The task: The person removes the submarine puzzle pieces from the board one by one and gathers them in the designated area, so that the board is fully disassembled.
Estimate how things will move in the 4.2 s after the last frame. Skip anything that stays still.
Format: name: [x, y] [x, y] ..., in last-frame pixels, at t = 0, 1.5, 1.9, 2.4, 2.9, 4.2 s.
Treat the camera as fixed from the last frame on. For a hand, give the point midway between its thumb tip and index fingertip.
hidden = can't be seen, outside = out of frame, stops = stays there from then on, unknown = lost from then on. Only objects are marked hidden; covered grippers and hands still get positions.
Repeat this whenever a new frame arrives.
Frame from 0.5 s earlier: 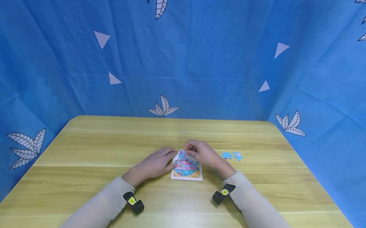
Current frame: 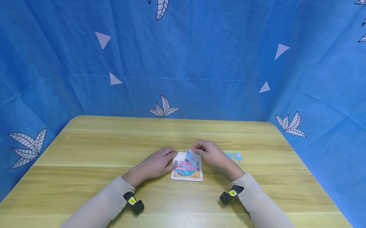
blue puzzle piece with pink markings: [190, 154] [214, 154] [216, 155] [215, 155] [215, 155] hidden
right hand: [193, 150] [218, 151] [218, 150] [218, 150] [216, 149] [199, 161]

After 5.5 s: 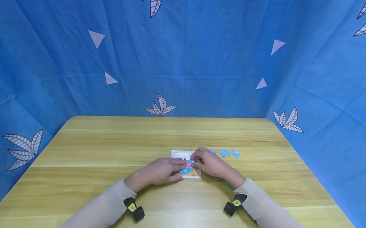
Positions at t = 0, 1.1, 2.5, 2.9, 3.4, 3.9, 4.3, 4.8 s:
blue and pink puzzle piece: [193, 163] [193, 163] [196, 161] [207, 157] [221, 156] [235, 155] [240, 158] [240, 162]
right hand: [192, 162] [192, 161] [198, 156] [207, 153] [222, 153] [236, 151] [242, 153] [241, 157]

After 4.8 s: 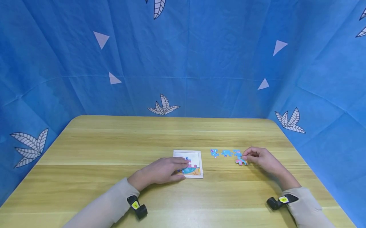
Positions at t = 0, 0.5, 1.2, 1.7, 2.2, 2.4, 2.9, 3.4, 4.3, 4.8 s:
right hand: [243, 157] [242, 158] [242, 159] [241, 157] [229, 157] [222, 155] [201, 155] [189, 156] stops

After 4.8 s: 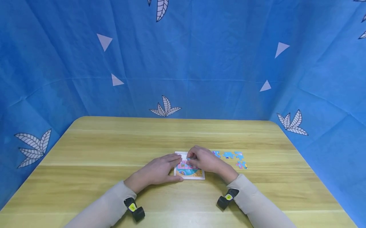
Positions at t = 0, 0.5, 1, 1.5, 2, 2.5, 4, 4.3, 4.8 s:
pink puzzle piece: [189, 163] [189, 161] [189, 159] [191, 159] [195, 160] [201, 157] [226, 162] [230, 162] [232, 164]
right hand: [189, 160] [189, 159] [191, 157] [192, 156] [196, 153] [202, 150] [226, 155] [229, 155] [230, 157]

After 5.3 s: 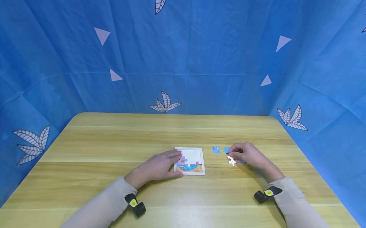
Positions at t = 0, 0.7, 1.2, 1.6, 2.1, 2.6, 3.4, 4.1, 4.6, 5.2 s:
right hand: [230, 154] [230, 153] [227, 153] [216, 153] [200, 155] [188, 157] [183, 158] [183, 158] [183, 158] [185, 155]

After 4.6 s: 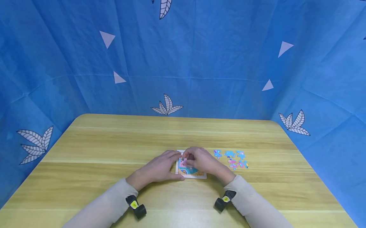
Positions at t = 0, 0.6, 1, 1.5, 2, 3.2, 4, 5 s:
pink puzzle piece with blue edge: [184, 162] [185, 161] [189, 161] [196, 162] [204, 163] [221, 163] [220, 164] [220, 166]
right hand: [185, 160] [186, 158] [190, 158] [198, 158] [206, 159] [222, 159] [221, 160] [215, 161]

